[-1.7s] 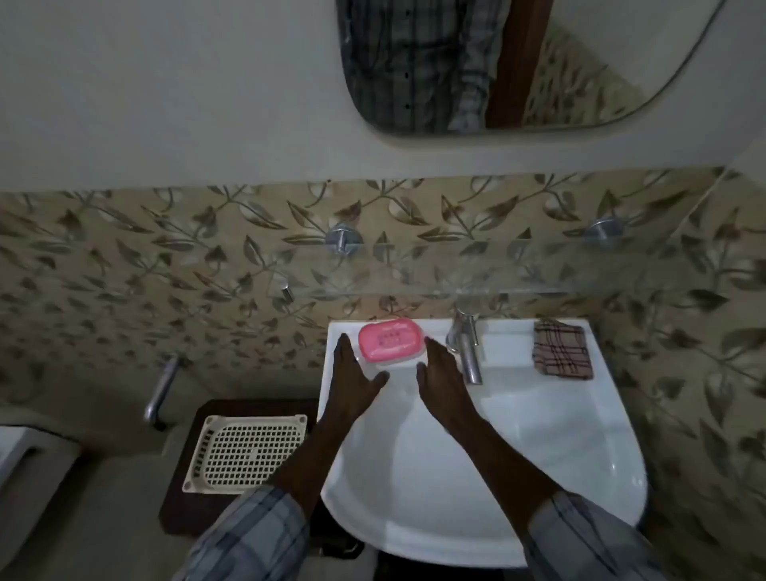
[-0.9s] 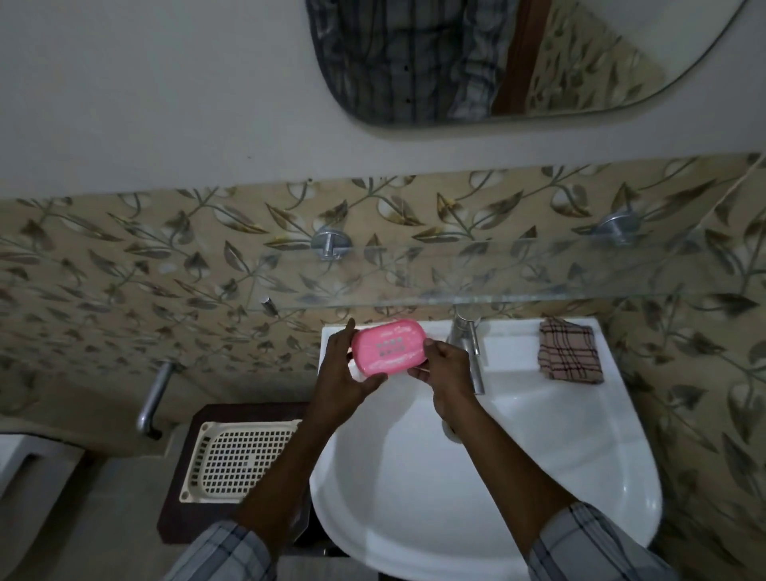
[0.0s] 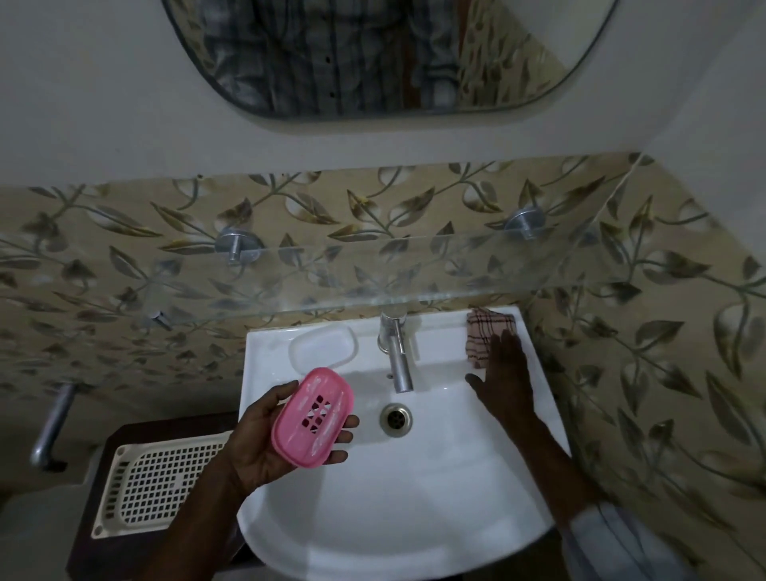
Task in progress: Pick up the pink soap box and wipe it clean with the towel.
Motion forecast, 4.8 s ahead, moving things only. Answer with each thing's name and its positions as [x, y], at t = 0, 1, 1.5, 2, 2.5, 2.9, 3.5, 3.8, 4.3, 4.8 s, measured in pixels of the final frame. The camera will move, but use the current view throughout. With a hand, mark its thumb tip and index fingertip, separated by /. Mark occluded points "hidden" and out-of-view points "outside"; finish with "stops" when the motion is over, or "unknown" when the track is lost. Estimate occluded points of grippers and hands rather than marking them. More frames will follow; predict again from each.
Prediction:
pink soap box: [314, 417] [318, 447] [311, 429] [298, 422] [326, 409] [337, 393] [329, 384] [333, 390] [357, 383] [357, 391]
checked pink towel: [488, 333] [334, 419] [292, 444] [307, 394] [350, 387] [365, 403] [350, 418] [359, 401] [337, 429] [336, 439]
left hand: [304, 388]/[349, 409] [319, 403]/[352, 420] [312, 393]/[341, 411] [295, 381]/[329, 396] [314, 369]/[340, 375] [316, 366]/[336, 355] [310, 355]/[338, 368] [318, 360]/[350, 377] [351, 377]/[375, 391] [334, 381]/[367, 392]
right hand: [471, 376]/[491, 339] [350, 433]/[327, 410] [317, 421]/[309, 399] [327, 399]/[323, 384] [347, 398]/[347, 401] [355, 399]/[367, 390] [364, 422]/[338, 396] [359, 411]/[344, 398] [357, 416]/[341, 401] [359, 421]/[347, 401]

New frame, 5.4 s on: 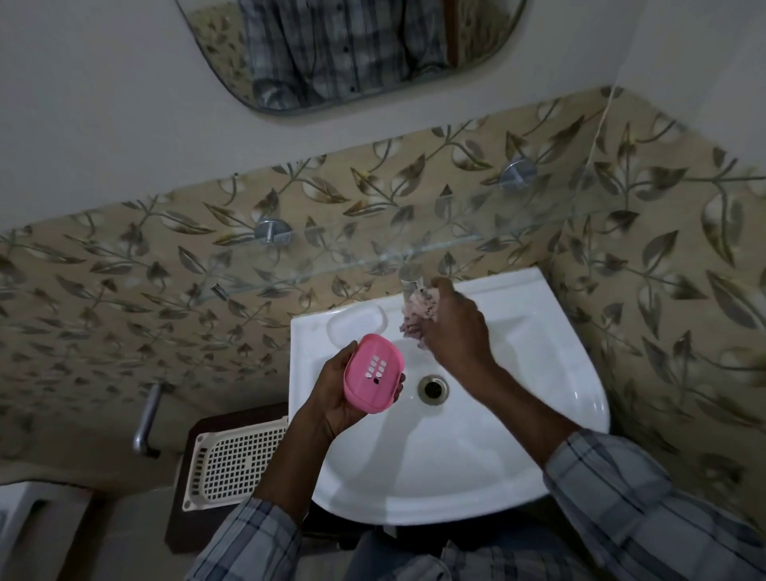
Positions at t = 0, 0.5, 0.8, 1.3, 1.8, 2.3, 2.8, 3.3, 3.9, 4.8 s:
pink soap box: [373, 373] [358, 393] [369, 398] [386, 392] [378, 373] [374, 344] [370, 368] [374, 344] [369, 370] [362, 360]
checked pink towel: [419, 314] [383, 382] [375, 385] [390, 362] [407, 411] [372, 378] [407, 370] [389, 381] [396, 365] [397, 395]
left hand: [369, 344]/[400, 358] [371, 357]/[399, 360] [382, 354]/[402, 363] [382, 356]/[410, 362] [368, 347]/[388, 344] [355, 331]/[383, 345] [364, 342]/[392, 353] [365, 324]/[394, 339] [367, 337]/[397, 350] [350, 339]/[374, 342]
right hand: [418, 324]/[425, 295] [418, 410]/[375, 374] [391, 402]/[367, 367] [403, 364]/[383, 352] [390, 364]/[400, 357] [388, 376]/[370, 358] [408, 380]/[389, 374] [382, 358]/[386, 345] [403, 369]/[381, 358] [385, 358]/[392, 352]

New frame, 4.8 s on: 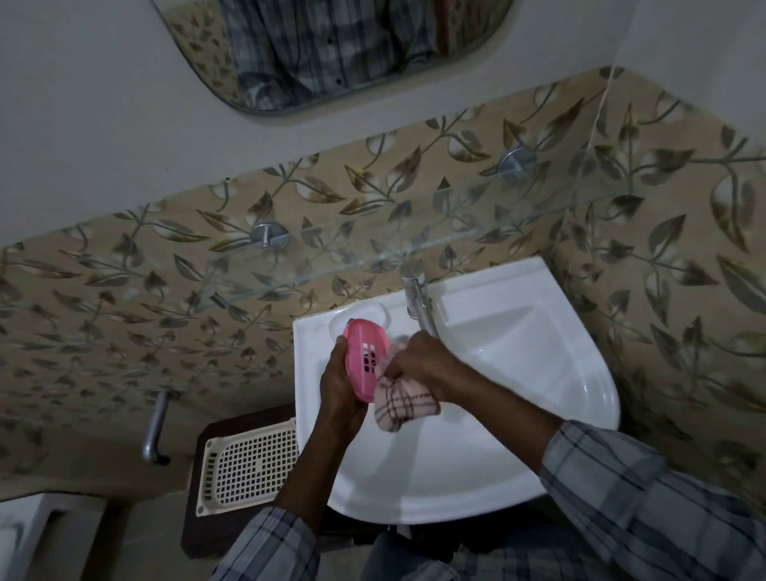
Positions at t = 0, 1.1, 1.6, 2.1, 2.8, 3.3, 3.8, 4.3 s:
pink soap box: [366, 359] [362, 359] [365, 354] [363, 360] [359, 361] [364, 372] [362, 356] [350, 342]
checked pink towel: [403, 394] [375, 406] [393, 372] [371, 341] [386, 382] [357, 355] [384, 322] [338, 392]
left hand: [353, 340]/[377, 341] [348, 335]/[376, 348] [355, 326]/[382, 342] [355, 322]/[383, 331] [348, 333]/[377, 347] [363, 325]/[374, 334] [345, 330]/[372, 333] [337, 324]/[369, 338]
right hand: [389, 357]/[396, 350] [383, 400]/[365, 388] [402, 363]/[383, 348] [374, 330]/[362, 323] [386, 363]/[377, 360] [360, 340]/[350, 334] [377, 314]/[370, 305] [359, 411]/[331, 387]

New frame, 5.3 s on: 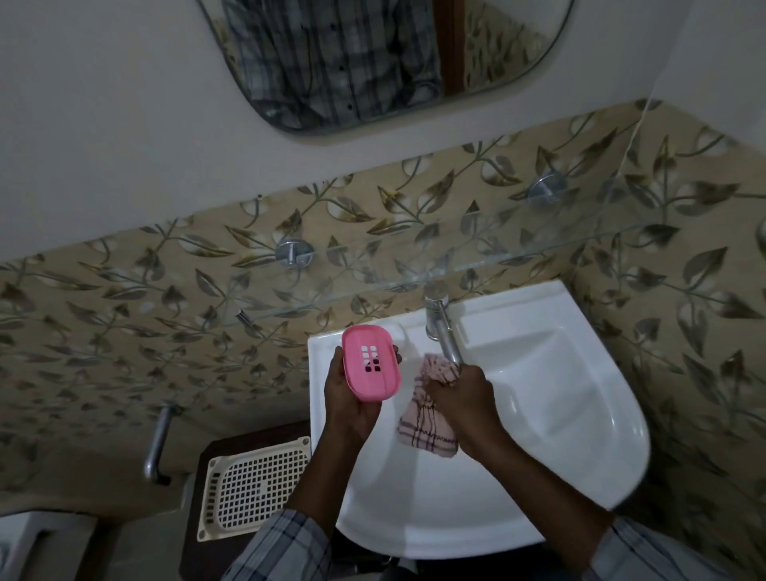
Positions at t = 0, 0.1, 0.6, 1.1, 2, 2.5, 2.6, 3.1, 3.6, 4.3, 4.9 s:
pink soap box: [371, 362] [376, 362] [385, 365] [371, 378] [388, 396] [405, 391] [402, 384] [398, 379] [400, 379] [398, 378] [387, 385]
checked pink towel: [429, 410] [422, 427] [416, 409] [456, 395] [410, 374] [422, 377] [433, 448] [412, 405] [415, 384] [422, 440] [456, 375]
left hand: [347, 346]/[378, 340] [353, 349]/[386, 344] [392, 343]/[387, 348] [356, 361]/[394, 368] [386, 362]/[416, 373] [392, 360]/[417, 370] [392, 356]/[416, 365] [384, 350]/[410, 355] [385, 354]/[412, 358] [388, 357]/[409, 356] [369, 359]/[406, 363]
right hand: [426, 382]/[428, 379] [411, 388]/[411, 392] [394, 385]/[411, 373] [439, 367]/[444, 351] [409, 385]/[400, 367] [428, 395]/[424, 387] [422, 407]/[418, 404] [418, 402]/[414, 394] [442, 396]/[420, 384] [418, 413]/[404, 403] [449, 345]/[450, 328]

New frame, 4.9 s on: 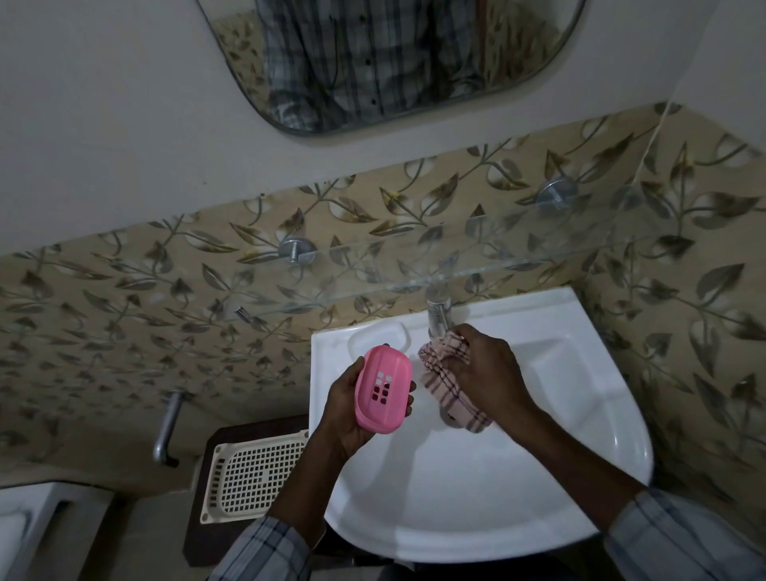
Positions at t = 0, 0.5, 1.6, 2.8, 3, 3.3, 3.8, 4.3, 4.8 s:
pink soap box: [383, 388] [399, 397] [375, 415] [385, 378] [383, 368] [380, 374] [385, 375] [383, 396] [382, 394]
checked pink towel: [451, 382] [408, 358] [400, 388] [389, 408] [388, 409] [395, 421] [415, 382] [397, 444] [395, 411]
left hand: [367, 360]/[403, 367] [391, 366]/[416, 367] [387, 374]/[417, 379] [377, 351]/[405, 369] [370, 350]/[400, 368] [372, 353]/[400, 365] [380, 383]/[360, 341] [384, 365]/[405, 382] [369, 357]/[401, 379]
right hand: [447, 352]/[448, 334] [411, 384]/[413, 366] [424, 438]/[393, 400] [394, 412]/[388, 404] [385, 407]/[375, 398] [388, 403]/[378, 402] [383, 377]/[397, 369] [406, 442]/[377, 421] [410, 419]/[392, 414]

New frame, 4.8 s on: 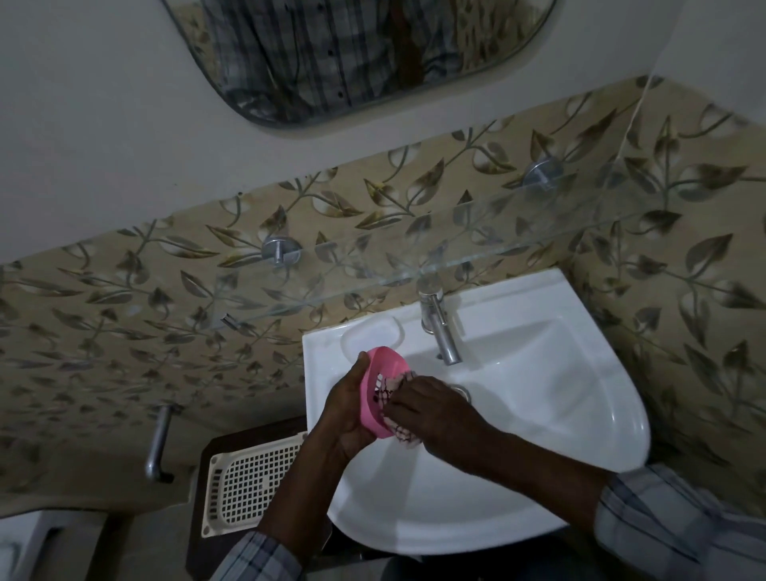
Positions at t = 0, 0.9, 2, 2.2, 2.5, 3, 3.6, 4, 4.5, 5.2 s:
pink soap box: [381, 392] [373, 390] [391, 371] [385, 380] [385, 414] [391, 394] [389, 385] [392, 372] [386, 385] [403, 391]
checked pink towel: [396, 409] [394, 416] [418, 380] [405, 380] [393, 431] [424, 366] [414, 415] [385, 381] [412, 390] [433, 350]
left hand: [364, 356]/[398, 375] [357, 358]/[387, 372] [393, 379]/[370, 341] [359, 347]/[401, 363] [381, 368]/[417, 398] [384, 377]/[418, 379] [370, 371]/[397, 371] [378, 368]/[409, 362] [370, 365]/[405, 362] [412, 387]/[405, 374]
right hand: [412, 416]/[393, 412] [407, 426]/[393, 427] [381, 369]/[403, 356] [388, 404]/[389, 373] [406, 440]/[382, 397] [426, 400]/[407, 393] [424, 396]/[417, 387] [394, 385]/[385, 359] [407, 378]/[397, 371] [424, 349]/[414, 325]

